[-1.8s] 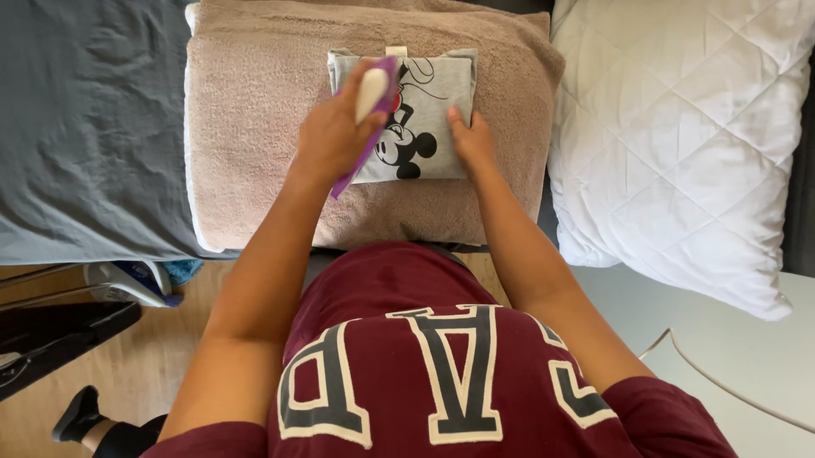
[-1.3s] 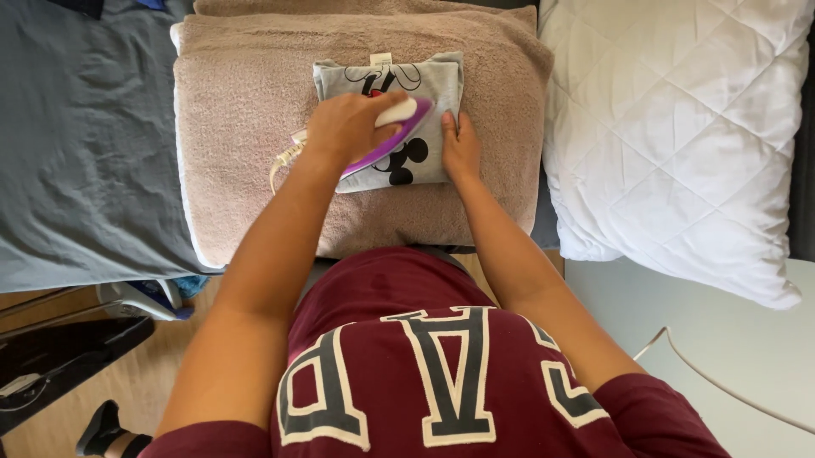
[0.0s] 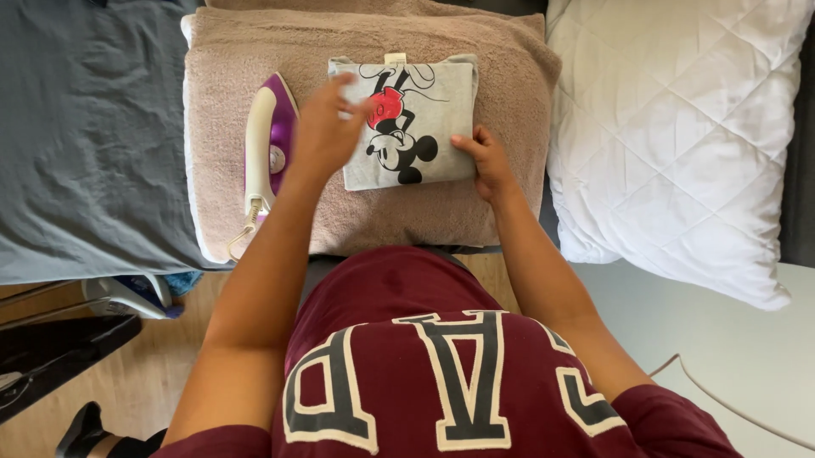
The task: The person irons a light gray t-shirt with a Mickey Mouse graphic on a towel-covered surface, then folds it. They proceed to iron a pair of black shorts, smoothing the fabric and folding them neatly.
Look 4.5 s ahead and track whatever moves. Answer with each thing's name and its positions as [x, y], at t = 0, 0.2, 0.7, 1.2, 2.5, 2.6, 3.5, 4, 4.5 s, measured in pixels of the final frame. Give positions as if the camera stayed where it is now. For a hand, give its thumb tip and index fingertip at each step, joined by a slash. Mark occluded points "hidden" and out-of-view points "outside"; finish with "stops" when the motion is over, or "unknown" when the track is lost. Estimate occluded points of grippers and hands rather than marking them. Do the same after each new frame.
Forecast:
gray Mickey Mouse t-shirt: [405, 122] [410, 115] [446, 90] [411, 115] [413, 150] stops
folded floral top: hidden hidden hidden hidden outside outside outside [397, 71] [390, 115]
left hand: [373, 103]/[350, 79] [432, 72]/[416, 72] [368, 88]/[382, 100] [357, 112]/[346, 96] [399, 44]/[392, 38] [398, 41]/[391, 32] [366, 7]/[385, 11] [362, 88]/[366, 97] [366, 150]/[328, 115]
right hand: [456, 140]/[461, 137] [457, 124]/[461, 115] [372, 181]/[379, 152] [479, 98]/[479, 89] outside outside outside [445, 86]/[466, 46] [436, 128]/[465, 107]

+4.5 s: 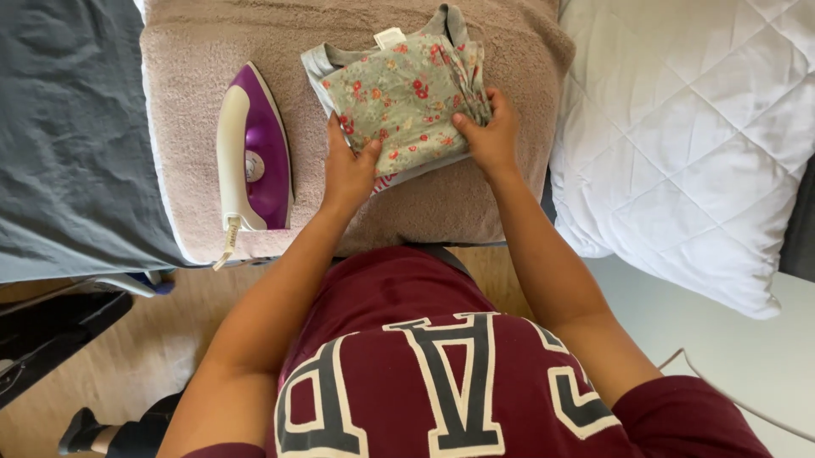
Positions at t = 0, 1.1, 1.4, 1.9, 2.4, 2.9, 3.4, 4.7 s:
gray Mickey Mouse t-shirt: [388, 64] [403, 40] [420, 20] outside outside hidden hidden hidden
folded floral top: [405, 104] [411, 86] [416, 28] outside outside outside stops
left hand: [382, 143]/[340, 106] [384, 119]/[374, 125] [384, 53]/[354, 16] outside outside outside [125, 21]/[123, 12] outside
right hand: [451, 116]/[480, 92] [454, 86]/[459, 67] [475, 14]/outside outside outside outside outside outside

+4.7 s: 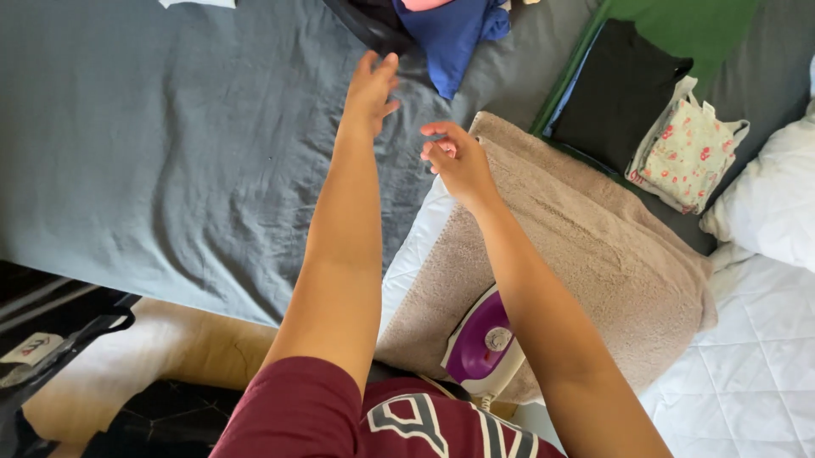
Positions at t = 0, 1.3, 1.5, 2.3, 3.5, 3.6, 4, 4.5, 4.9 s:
black shorts: [369, 23] [380, 268] [380, 315] [617, 427] [546, 352] [540, 349] [546, 365] [558, 379] [556, 385]
left hand: [392, 58]/[375, 54] outside/[382, 423] outside [438, 430]/[444, 415] [405, 366]/[396, 360] [397, 362]/[386, 356] [420, 405]/[398, 374] [419, 412]/[424, 383] [417, 437]/[425, 415]
right hand: [428, 148]/[422, 132] [391, 211]/[396, 170] [396, 246]/[396, 207] outside [571, 445]/[618, 420] [577, 448]/[622, 422] [537, 448]/[535, 411] outside/[507, 429] [517, 318]/[518, 309]

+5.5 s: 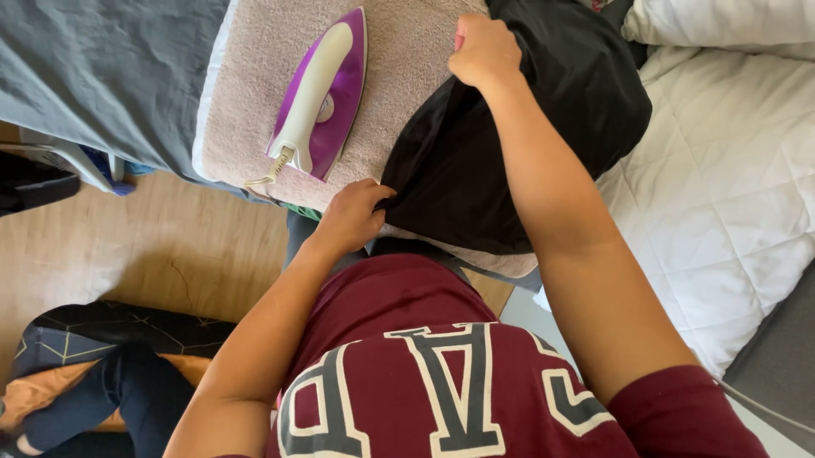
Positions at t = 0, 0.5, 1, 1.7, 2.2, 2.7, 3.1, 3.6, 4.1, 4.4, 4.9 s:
purple and white iron: [320, 99] [320, 99] [320, 99] [320, 99] [320, 99] [320, 99] [335, 105] [381, 157] [469, 182] [455, 173] [379, 110]
black shorts: [516, 134] [514, 131] [509, 118] [523, 152] [506, 179] [506, 179] [481, 151] [489, 142] [497, 133] [500, 124] [475, 132]
left hand: [378, 213]/[391, 195] [372, 210]/[387, 170] [367, 194]/[376, 158] [353, 198]/[367, 163] [398, 173]/[400, 142] [375, 98]/[359, 30] [340, 98]/[332, 36] [398, 148]/[411, 119] [487, 178]/[507, 149] [482, 174]/[507, 155] [401, 83]/[400, 45]
right hand: [473, 62]/[459, 52] [494, 72]/[468, 59] [440, 18]/outside [463, 224]/[430, 203] [450, 232]/[458, 195] [491, 208]/[517, 185] [517, 203]/[541, 211] [544, 195]/[548, 200] [545, 194]/[540, 198] [552, 196]/[550, 196] [506, 186]/[531, 169]

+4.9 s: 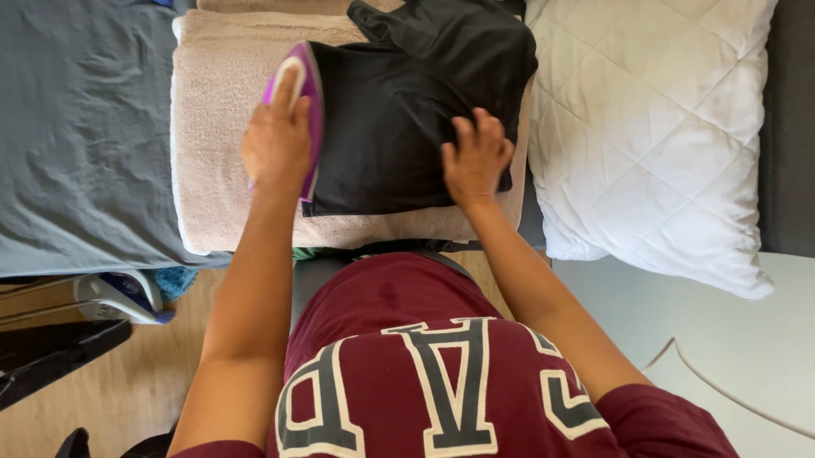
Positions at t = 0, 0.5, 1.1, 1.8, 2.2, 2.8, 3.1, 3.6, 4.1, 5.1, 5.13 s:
purple and white iron: [290, 125] [248, 135] [221, 140] [225, 137] [298, 125] [315, 138] [333, 153] [296, 138] [372, 163] [264, 113] [277, 117]
black shorts: [420, 104] [420, 104] [420, 104] [420, 104] [420, 104] [426, 127] [423, 124] [422, 123] [424, 125] [412, 127] [412, 127]
left hand: [301, 96]/[287, 67] [256, 107]/[248, 80] [234, 111]/[228, 84] [234, 106]/[219, 75] [316, 119]/[312, 74] [324, 136]/[335, 107] [345, 155]/[355, 125] [309, 123]/[296, 96] [397, 171]/[410, 145] [278, 99]/[248, 56] [296, 106]/[275, 66]
right hand: [449, 146]/[459, 119] [339, 202]/[336, 155] [299, 210]/[301, 171] [307, 238]/[302, 198] [472, 173]/[495, 157] [483, 154]/[505, 149] [495, 155]/[496, 159] [497, 151]/[501, 154] [496, 154]/[503, 155] [473, 155]/[496, 128] [461, 156]/[480, 128]

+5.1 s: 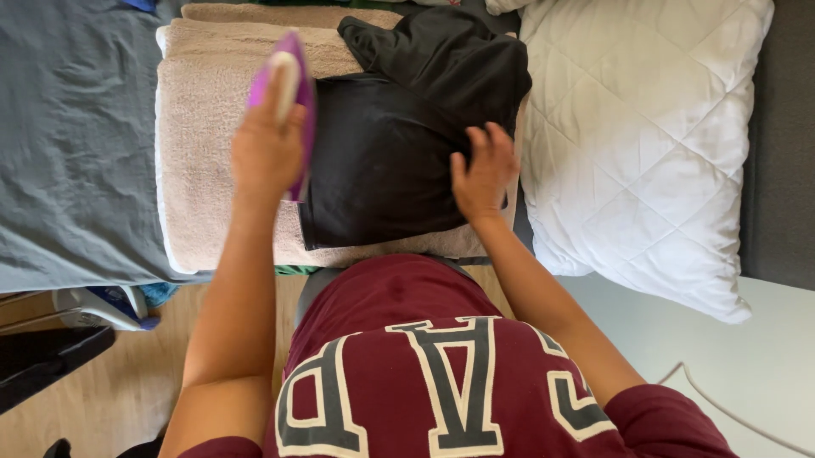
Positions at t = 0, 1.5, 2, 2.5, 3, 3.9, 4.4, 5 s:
purple and white iron: [281, 117] [213, 135] stops
black shorts: [410, 130] [410, 130] [393, 118] [396, 139] [411, 143] [400, 130] [403, 132] [425, 107]
left hand: [299, 107]/[278, 68] [344, 242]/[363, 197] [311, 191]/[339, 183] [315, 249]/[333, 239] [316, 51]/[297, 44] [327, 5]/[301, 25] outside [219, 42]/[211, 15]
right hand: [458, 157]/[476, 129] [449, 212]/[405, 190] [447, 177]/[414, 164] [462, 223]/[422, 210] [501, 118]/[506, 128] [507, 82]/[464, 117] [536, 109]/[517, 103] [616, 78]/[622, 75]

